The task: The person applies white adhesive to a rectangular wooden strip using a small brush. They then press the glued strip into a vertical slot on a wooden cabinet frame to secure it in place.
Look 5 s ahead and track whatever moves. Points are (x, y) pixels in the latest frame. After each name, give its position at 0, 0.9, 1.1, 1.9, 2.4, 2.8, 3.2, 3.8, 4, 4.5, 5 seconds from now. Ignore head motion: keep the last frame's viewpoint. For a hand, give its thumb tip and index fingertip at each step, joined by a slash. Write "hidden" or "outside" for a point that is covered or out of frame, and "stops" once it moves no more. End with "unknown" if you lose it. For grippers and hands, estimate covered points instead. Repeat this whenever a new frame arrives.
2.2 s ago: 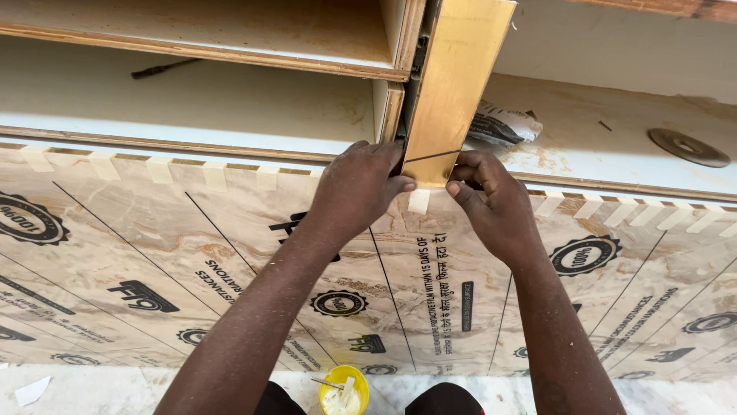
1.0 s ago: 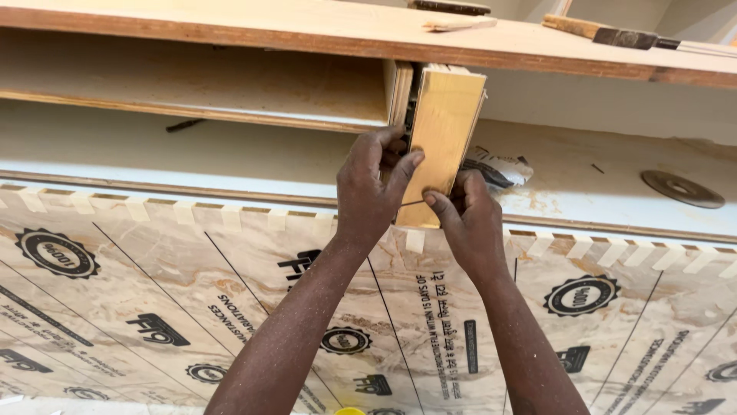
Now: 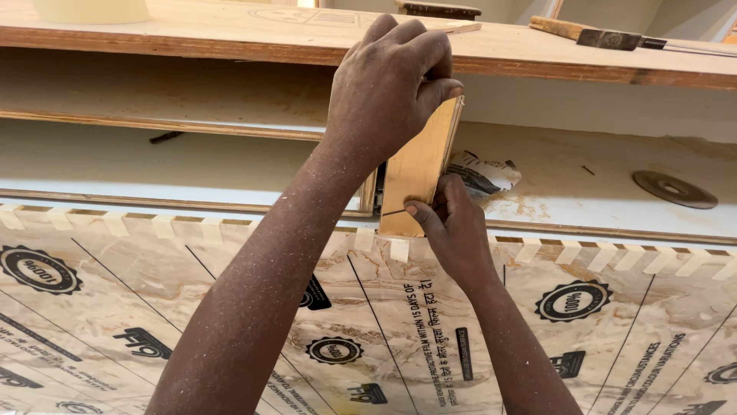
gold-faced rectangular strip: (420, 161) (425, 150) (420, 158) (431, 135) (425, 149) (425, 147) (427, 147) (426, 152) stops
left hand: (459, 90)/(431, 81) (418, 167)/(390, 141) (419, 93)/(399, 94) (409, 176)/(388, 171) (385, 239)/(370, 212) (401, 238)/(379, 203) (388, 231)/(381, 203) (386, 228)/(385, 211) (396, 232)/(380, 204) (386, 236)/(378, 220) (386, 234)/(379, 215)
right hand: (405, 203)/(426, 201) (418, 196)/(436, 176) (444, 115)/(456, 120) (410, 193)/(446, 160) (405, 239)/(432, 211) (405, 239)/(433, 204) (421, 233)/(438, 194) (422, 236)/(433, 206) (409, 237)/(429, 208) (413, 246)/(428, 215) (427, 247)/(441, 204)

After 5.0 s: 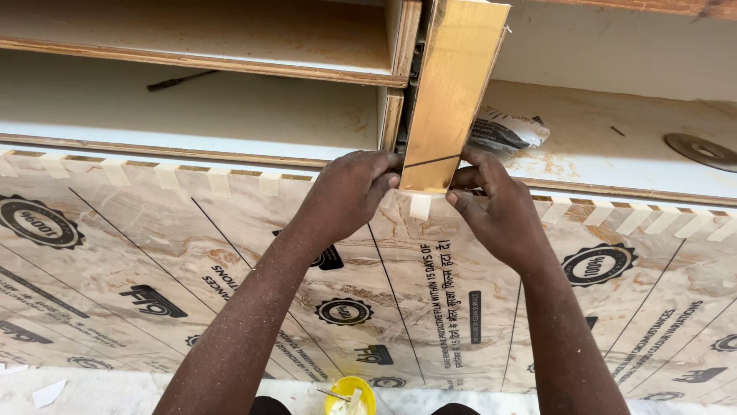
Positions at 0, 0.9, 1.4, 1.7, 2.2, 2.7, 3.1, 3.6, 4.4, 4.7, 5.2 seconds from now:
gold-faced rectangular strip: (449, 97) (460, 83) (446, 87) (447, 92) (449, 93) (449, 89) (448, 97) (449, 96) (449, 98) (452, 92) (449, 105)
left hand: (404, 181)/(397, 163) (410, 185)/(401, 150) (403, 182)/(393, 158) (393, 168)/(393, 164) (421, 176)/(399, 162) (417, 150)/(396, 155) (432, 135)/(408, 121) (424, 149)/(407, 126) (416, 177)/(397, 154) (413, 190)/(398, 147) (429, 143)/(402, 138)
right hand: (446, 196)/(462, 153) (436, 188)/(465, 149) (451, 189)/(462, 143) (463, 186)/(479, 130) (436, 175)/(472, 133) (440, 158)/(457, 150) (439, 129)/(461, 124) (457, 131)/(483, 127) (428, 174)/(455, 155) (427, 193)/(457, 153) (425, 165)/(454, 137)

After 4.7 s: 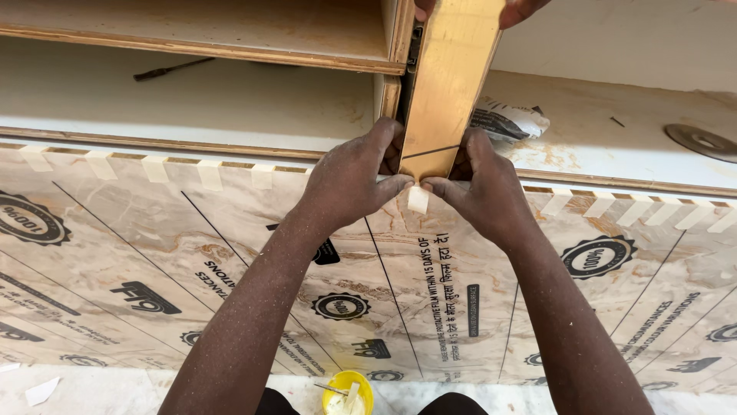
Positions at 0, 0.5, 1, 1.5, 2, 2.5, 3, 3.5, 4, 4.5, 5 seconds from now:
gold-faced rectangular strip: (450, 83) (447, 96) (448, 96) (447, 89) (445, 84) (445, 90) (443, 90) (442, 94) stops
left hand: (412, 184)/(395, 139) (428, 135)/(400, 130) (415, 184)/(396, 156) (413, 187)/(394, 149) (415, 186)/(394, 148) (403, 173)/(395, 155) (398, 181)/(395, 146) (427, 135)/(401, 97) (425, 153)/(405, 130) (423, 149)/(403, 124) (426, 140)/(404, 129)
right hand: (425, 186)/(455, 145) (423, 158)/(452, 129) (428, 187)/(446, 148) (418, 186)/(444, 145) (432, 187)/(452, 145) (433, 190)/(447, 150) (444, 189)/(453, 152) (434, 132)/(477, 104) (420, 102)/(512, 69) (438, 51)/(531, 22) (501, 12)/(508, 55)

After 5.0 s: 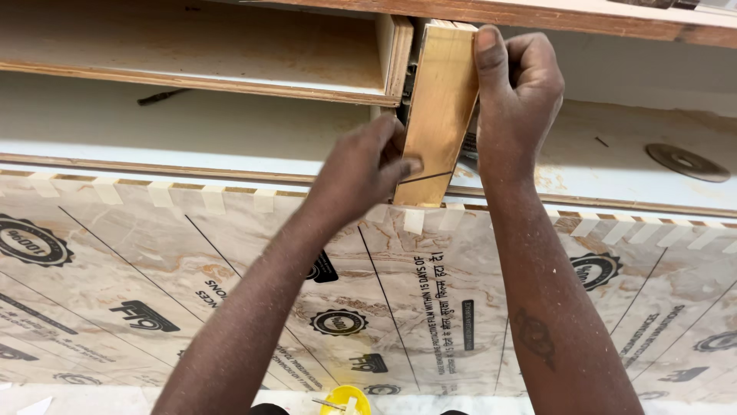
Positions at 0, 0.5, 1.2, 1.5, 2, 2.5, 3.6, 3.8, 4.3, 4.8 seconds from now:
gold-faced rectangular strip: (439, 115) (436, 117) (446, 113) (446, 112) (447, 115) (446, 113) (444, 104) (447, 117) (455, 110) (452, 112)
left hand: (420, 157)/(398, 147) (429, 143)/(395, 134) (419, 222)/(391, 181) (407, 211)/(393, 188) (416, 215)/(393, 176) (414, 207)/(401, 177) (396, 204)/(384, 172) (403, 203)/(386, 179) (409, 208)/(387, 187) (399, 205)/(391, 177)
right hand: (489, 39)/(497, 77) (435, 150)/(457, 152) (421, 210)/(446, 177) (430, 211)/(458, 165) (427, 213)/(450, 176) (442, 213)/(452, 189) (445, 220)/(452, 209) (451, 209)/(460, 205) (425, 205)/(455, 195) (421, 203)/(457, 196)

